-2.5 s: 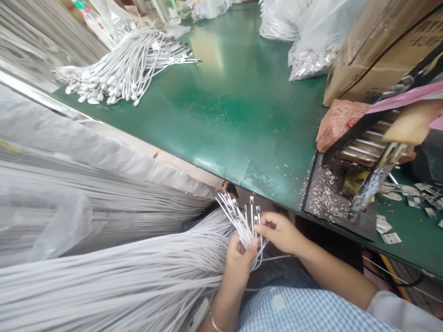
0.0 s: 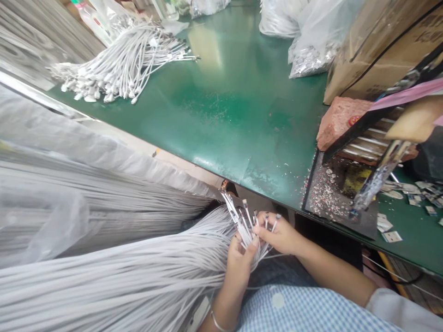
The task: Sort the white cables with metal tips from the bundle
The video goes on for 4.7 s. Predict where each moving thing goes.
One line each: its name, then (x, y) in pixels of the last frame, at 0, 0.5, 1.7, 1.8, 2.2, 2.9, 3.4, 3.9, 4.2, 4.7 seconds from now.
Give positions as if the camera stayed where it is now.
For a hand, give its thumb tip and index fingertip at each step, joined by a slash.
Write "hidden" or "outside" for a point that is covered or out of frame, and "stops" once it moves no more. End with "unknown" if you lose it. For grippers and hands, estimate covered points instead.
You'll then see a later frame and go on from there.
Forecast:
left hand: (257, 238)/(251, 230) (258, 239)/(254, 230) (256, 239)/(253, 231) (255, 238)/(252, 229) (257, 238)/(255, 231) (255, 236)/(255, 225) (255, 237)/(254, 227) (253, 235)/(255, 228) (258, 239)/(259, 232) (262, 243)/(263, 241)
right hand: (253, 229)/(262, 231) (254, 223)/(261, 229) (251, 227)/(257, 229) (253, 225)/(257, 229) (252, 225)/(257, 231) (253, 229)/(262, 230) (253, 232)/(259, 231) (254, 230)/(262, 232) (255, 221)/(260, 226) (256, 218)/(265, 223)

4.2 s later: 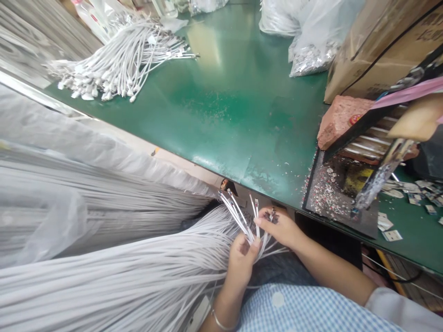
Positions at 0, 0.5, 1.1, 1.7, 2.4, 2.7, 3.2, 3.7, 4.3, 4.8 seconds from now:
bunch of white cables with metal tips: (248, 230) (251, 231) (249, 229) (249, 229) (247, 229) (247, 229) (235, 227) (258, 228) (291, 209) (299, 202)
single white cable with metal tip: hidden hidden hidden hidden hidden hidden hidden (284, 236) (345, 221) (354, 218)
left hand: (259, 238)/(259, 232) (263, 243)/(263, 240) (262, 240)/(262, 240) (258, 239)/(260, 242) (254, 237)/(254, 241) (256, 239)/(256, 241) (248, 229)/(242, 237) (281, 240)/(269, 246) (338, 225)/(318, 231) (346, 215)/(325, 223)
right hand: (256, 220)/(261, 225) (257, 217)/(265, 222) (254, 221)/(258, 225) (256, 217)/(262, 224) (254, 222)/(256, 227) (255, 221)/(259, 227) (269, 230)/(267, 208) (324, 299)/(312, 263) (375, 236)/(375, 241) (383, 227)/(381, 232)

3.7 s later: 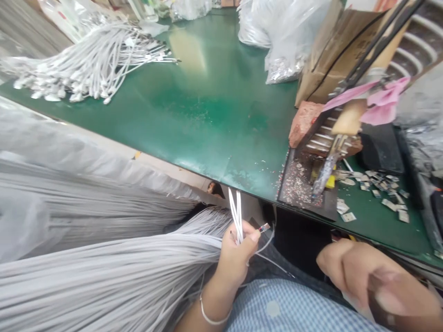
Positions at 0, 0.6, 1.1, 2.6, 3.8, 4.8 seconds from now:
bunch of white cables with metal tips: (238, 224) (265, 203) (271, 195) (268, 193) (270, 184) (250, 219)
single white cable with metal tip: (262, 230) (308, 209) (314, 205) (312, 202) (312, 201) (278, 266)
left hand: (257, 232)/(250, 241) (303, 213)/(290, 221) (308, 203)/(294, 213) (302, 205)/(294, 213) (304, 198)/(289, 209) (270, 228)/(272, 236)
right hand: (293, 279)/(286, 250) (330, 218)/(329, 222) (334, 209)/(333, 214) (330, 208)/(331, 213) (329, 207)/(329, 213) (309, 256)/(301, 261)

